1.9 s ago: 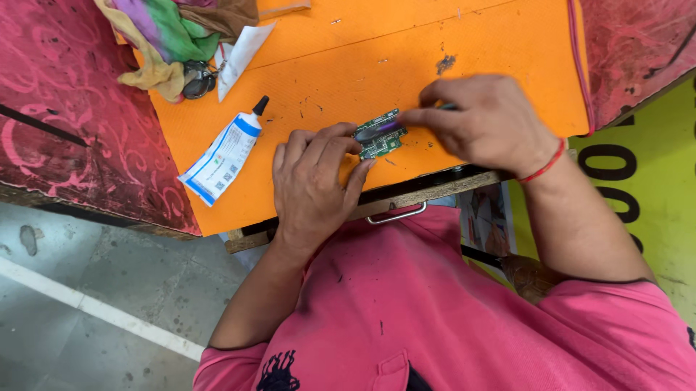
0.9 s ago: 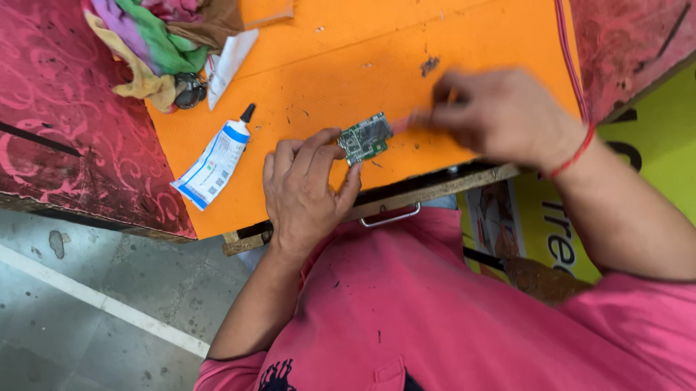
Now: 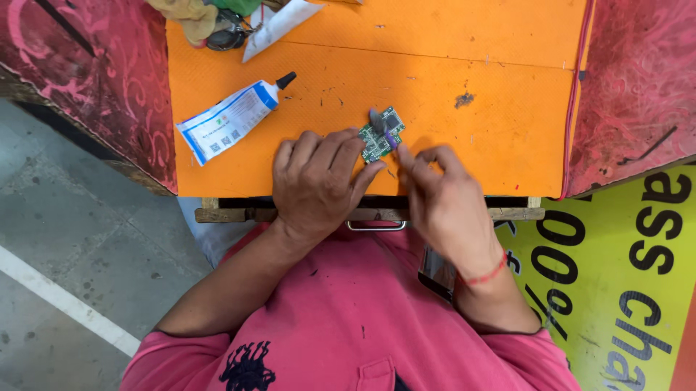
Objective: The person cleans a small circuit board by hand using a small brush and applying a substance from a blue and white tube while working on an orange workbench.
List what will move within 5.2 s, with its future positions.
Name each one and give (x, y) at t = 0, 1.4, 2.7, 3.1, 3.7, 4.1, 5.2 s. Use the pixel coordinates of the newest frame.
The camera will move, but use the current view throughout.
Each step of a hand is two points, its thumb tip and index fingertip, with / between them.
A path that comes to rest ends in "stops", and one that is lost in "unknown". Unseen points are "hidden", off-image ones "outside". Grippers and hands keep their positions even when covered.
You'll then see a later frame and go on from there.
purple and teal toothbrush: (408, 165) (403, 179) (426, 158) (404, 172) (435, 129) (415, 138) (414, 151)
left hand: (384, 162)/(358, 140) (379, 161)/(362, 139) (368, 168)/(352, 135) (369, 168)/(356, 135) (365, 166)/(353, 135) (361, 166)/(352, 128) (356, 169)/(352, 133)
right hand: (406, 174)/(397, 142) (418, 203)/(401, 163) (423, 191)/(411, 149) (424, 181)/(399, 151) (441, 159)/(412, 137) (445, 140)/(410, 125) (432, 159)/(402, 147)

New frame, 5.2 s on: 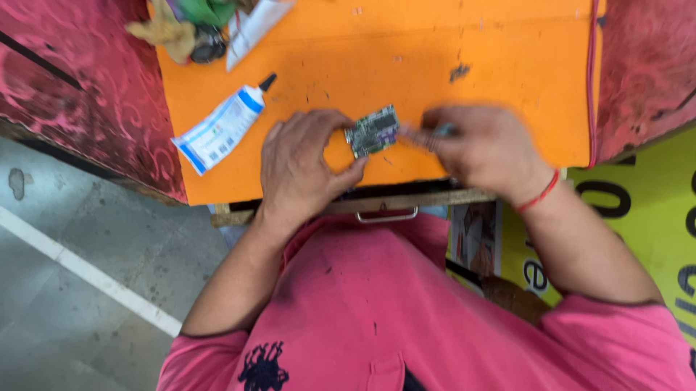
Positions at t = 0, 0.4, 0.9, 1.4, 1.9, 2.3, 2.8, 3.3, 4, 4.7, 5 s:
purple and teal toothbrush: (415, 134) (413, 123) (430, 117) (427, 131) (409, 161) (408, 174) (413, 166) (392, 175) (411, 155) (395, 186) (403, 175)
right hand: (436, 138)/(401, 131) (434, 134)/(396, 124) (455, 138)/(410, 122) (456, 146)/(411, 124) (431, 192)/(409, 144) (418, 191)/(407, 139) (413, 184)/(413, 137) (396, 195)/(386, 148) (402, 182)/(400, 137) (393, 197)/(387, 150) (397, 191)/(388, 152)

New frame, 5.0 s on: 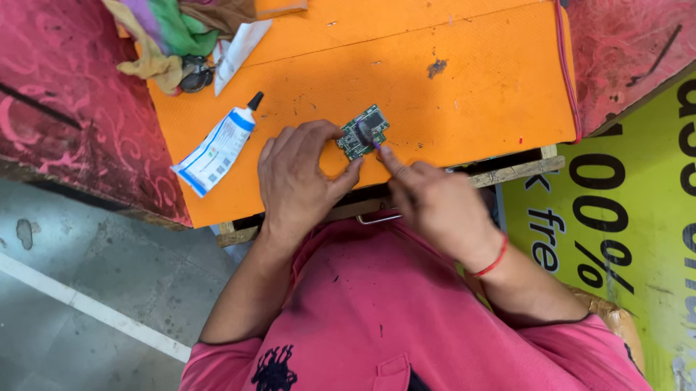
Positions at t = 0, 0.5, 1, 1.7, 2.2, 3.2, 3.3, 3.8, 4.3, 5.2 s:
small green circuit board: (363, 133) (359, 132) (361, 130) (362, 131) (362, 131) (361, 134) (360, 135) (363, 135) (364, 135) (349, 119)
purple and teal toothbrush: (395, 169) (413, 128) (424, 130) (402, 154) (413, 141) (418, 118) (405, 126) (393, 134) (396, 119) (414, 124)
right hand: (391, 185)/(377, 148) (416, 147)/(389, 128) (431, 164)/(402, 123) (415, 169)/(380, 138) (428, 160)/(392, 127) (425, 129)/(401, 119) (419, 128)/(393, 118) (423, 130)/(385, 128) (421, 116)/(385, 117) (436, 160)/(401, 115)

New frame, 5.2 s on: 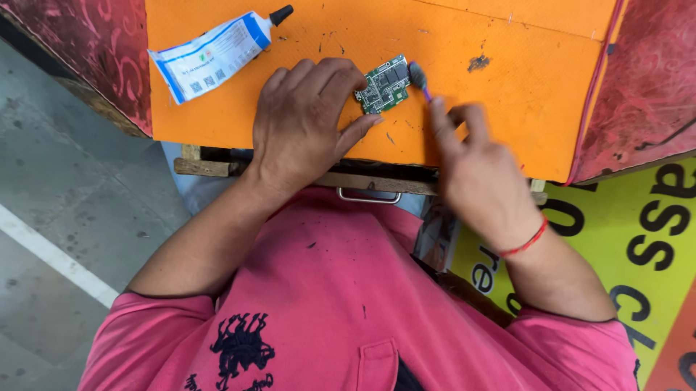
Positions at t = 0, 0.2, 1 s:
purple and teal toothbrush: (439, 119) (434, 118) (418, 127)
right hand: (444, 164)/(431, 106) (440, 159)/(425, 96) (424, 147)/(411, 98)

